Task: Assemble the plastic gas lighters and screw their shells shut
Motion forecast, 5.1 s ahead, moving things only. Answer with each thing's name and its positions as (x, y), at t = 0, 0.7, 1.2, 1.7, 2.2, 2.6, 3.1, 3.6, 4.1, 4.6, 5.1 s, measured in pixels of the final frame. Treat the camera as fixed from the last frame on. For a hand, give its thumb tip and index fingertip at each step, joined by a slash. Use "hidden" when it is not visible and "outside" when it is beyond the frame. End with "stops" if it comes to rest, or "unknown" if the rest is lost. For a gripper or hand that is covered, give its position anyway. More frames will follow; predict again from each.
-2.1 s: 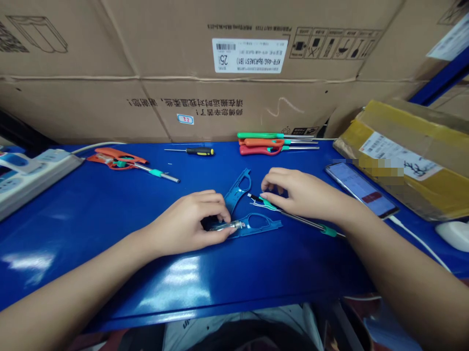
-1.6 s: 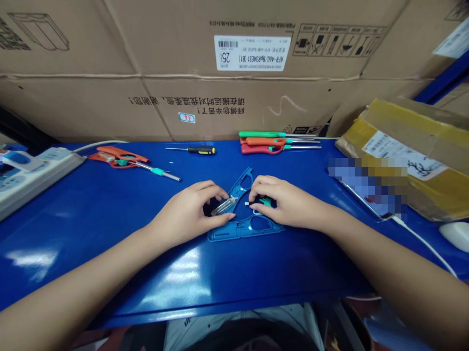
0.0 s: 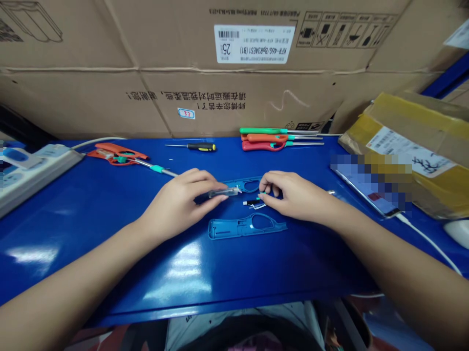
clear gas tank: (224, 193) (228, 203) (231, 202) (234, 200) stops
green plastic trigger: (261, 197) (261, 187) (240, 213) (244, 206) (259, 186) (274, 168) (286, 181) (287, 205) (261, 196) (262, 213) (261, 214)
metal nozzle tube with wires and igniter: (258, 205) (258, 205) (258, 205) (258, 205) (258, 205) (290, 196) (290, 194) (299, 216) (295, 227) stops
left hand: (225, 197)/(228, 189) (234, 230)/(235, 217) (239, 207)/(238, 211) (239, 200)/(237, 203) (240, 195)/(242, 198) (254, 202)/(255, 195) (256, 192)/(261, 190) (252, 214)/(260, 208) (245, 216)/(253, 210) (245, 218)/(254, 211) (248, 220)/(255, 213)
right hand: (264, 196)/(263, 195) (268, 191)/(271, 193) (245, 220)/(255, 219) (260, 190)/(260, 186) (256, 193)/(259, 192) (272, 169)/(274, 173) (290, 189)/(288, 188) (292, 212)/(301, 213) (261, 199)/(263, 198) (264, 219)/(262, 219) (260, 218)/(258, 219)

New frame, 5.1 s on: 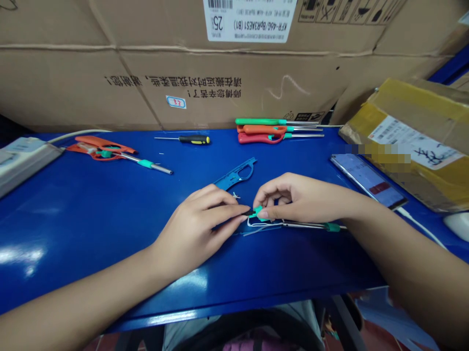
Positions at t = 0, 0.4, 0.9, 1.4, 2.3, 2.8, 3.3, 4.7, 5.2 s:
green plastic trigger: (259, 213) (259, 219) (259, 217) (257, 219) (257, 218) (260, 219) (258, 218) (258, 225) (255, 221)
metal nozzle tube with wires and igniter: (296, 224) (296, 227) (294, 224) (291, 227) (283, 228) (294, 229) stops
left hand: (246, 220)/(253, 212) (245, 221)/(253, 217) (249, 216)/(254, 210) (245, 211)/(247, 207) (246, 213)/(245, 205) (248, 216)/(250, 206) (245, 213)/(248, 216) (245, 226)/(244, 223) (238, 223)/(244, 219)
right hand: (258, 217)/(255, 217) (256, 225)/(255, 224) (253, 220)/(252, 218) (253, 225)/(253, 222) (255, 224)/(255, 222) (253, 222)/(252, 223) (253, 222)/(252, 221) (252, 229)/(254, 224) (251, 222)/(251, 221)

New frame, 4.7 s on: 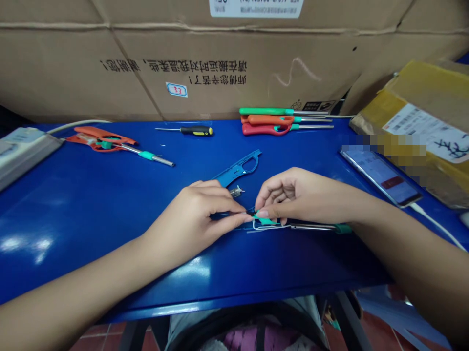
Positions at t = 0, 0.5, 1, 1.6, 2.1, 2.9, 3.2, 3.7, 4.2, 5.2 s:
blue lighter shell half: (245, 225) (245, 222) (242, 214) (246, 213) (249, 211) (252, 216) (252, 215) (252, 216) (250, 218) (255, 205)
green plastic trigger: (264, 219) (261, 216) (261, 211) (261, 209) (260, 205) (262, 208) (261, 207) (260, 207) (262, 214) (260, 211)
metal nozzle tube with wires and igniter: (302, 226) (300, 225) (299, 222) (278, 214) (283, 209) (270, 216) (270, 214) (270, 215) (303, 222) (261, 222)
left hand: (250, 220)/(249, 217) (243, 217)/(249, 213) (245, 225)/(248, 203) (243, 220)/(247, 209) (244, 218)/(255, 203) (248, 226)/(255, 209) (248, 222)/(257, 209) (247, 222)/(257, 209) (246, 225)/(262, 205) (249, 216)/(262, 203)
right hand: (258, 223)/(259, 218) (257, 216)/(257, 215) (254, 210)/(256, 210) (253, 202)/(257, 206) (271, 194)/(274, 203) (279, 208)/(278, 217) (278, 208)/(288, 219) (279, 206)/(289, 219) (273, 220)/(264, 199) (267, 215)/(270, 213)

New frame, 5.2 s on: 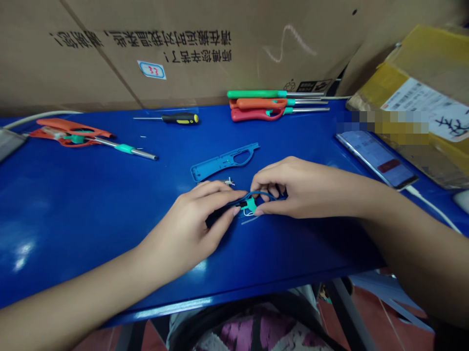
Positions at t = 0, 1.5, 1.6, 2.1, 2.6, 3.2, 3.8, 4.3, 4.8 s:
green plastic trigger: (251, 205) (245, 197) stops
metal nozzle tube with wires and igniter: (253, 216) (283, 195) (283, 195) (284, 201) (285, 205) (283, 205) (283, 201) (269, 203) (264, 204)
right hand: (258, 209)/(262, 206) (290, 200)/(297, 199) (288, 199)/(296, 198) (288, 204)/(302, 207) (287, 209)/(301, 214) (286, 212)/(303, 212) (284, 208)/(302, 200) (272, 204)/(280, 197) (271, 203)/(271, 196)

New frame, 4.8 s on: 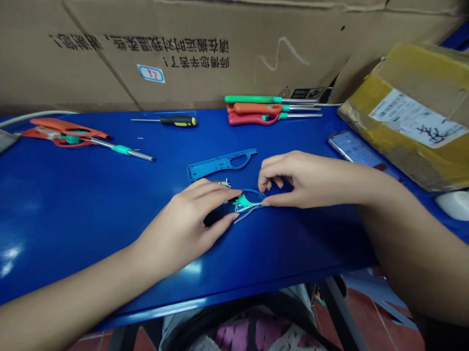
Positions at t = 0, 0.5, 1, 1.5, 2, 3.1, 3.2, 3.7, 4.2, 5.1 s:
metal nozzle tube with wires and igniter: (259, 205) (257, 207) (250, 210) (276, 197) (276, 198) (260, 204) stops
left hand: (237, 214)/(244, 194) (232, 215)/(245, 212) (234, 219)/(245, 216) (235, 221)/(246, 213) (236, 218)/(245, 212) (236, 215)/(240, 210) (235, 214)/(239, 211) (234, 213)/(239, 213) (233, 210)/(239, 211) (235, 209)/(242, 210)
right hand: (266, 203)/(266, 197) (262, 204)/(265, 199) (255, 203)/(248, 194) (256, 203)/(247, 200) (257, 200)/(246, 198) (268, 198)/(267, 207) (268, 199)/(267, 206) (267, 199)/(266, 207) (265, 200)/(265, 206) (260, 201)/(262, 206)

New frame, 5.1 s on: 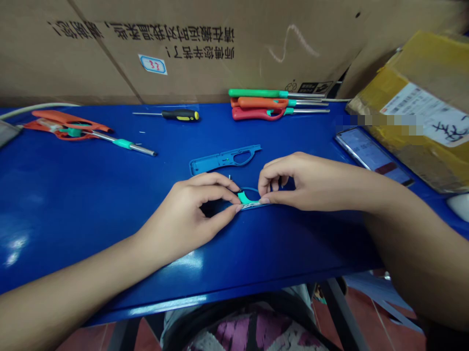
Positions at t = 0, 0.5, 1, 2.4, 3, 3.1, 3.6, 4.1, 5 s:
metal nozzle tube with wires and igniter: (261, 204) (251, 207) (279, 199) (275, 198) (259, 207) (259, 207) (259, 204) stops
left hand: (237, 206)/(244, 207) (237, 207)/(244, 208) (237, 209)/(244, 209) (239, 217)/(247, 212) (238, 223)/(243, 220) (238, 223)/(244, 220) (238, 223)/(248, 215) (239, 225)/(251, 214) (240, 223)/(254, 211)
right hand: (263, 199)/(265, 204) (254, 201)/(255, 202) (255, 203)/(261, 213) (251, 207)/(254, 206) (266, 205)/(267, 199) (265, 206)/(269, 202) (265, 204)/(263, 200) (267, 200)/(265, 203) (270, 201)/(262, 202)

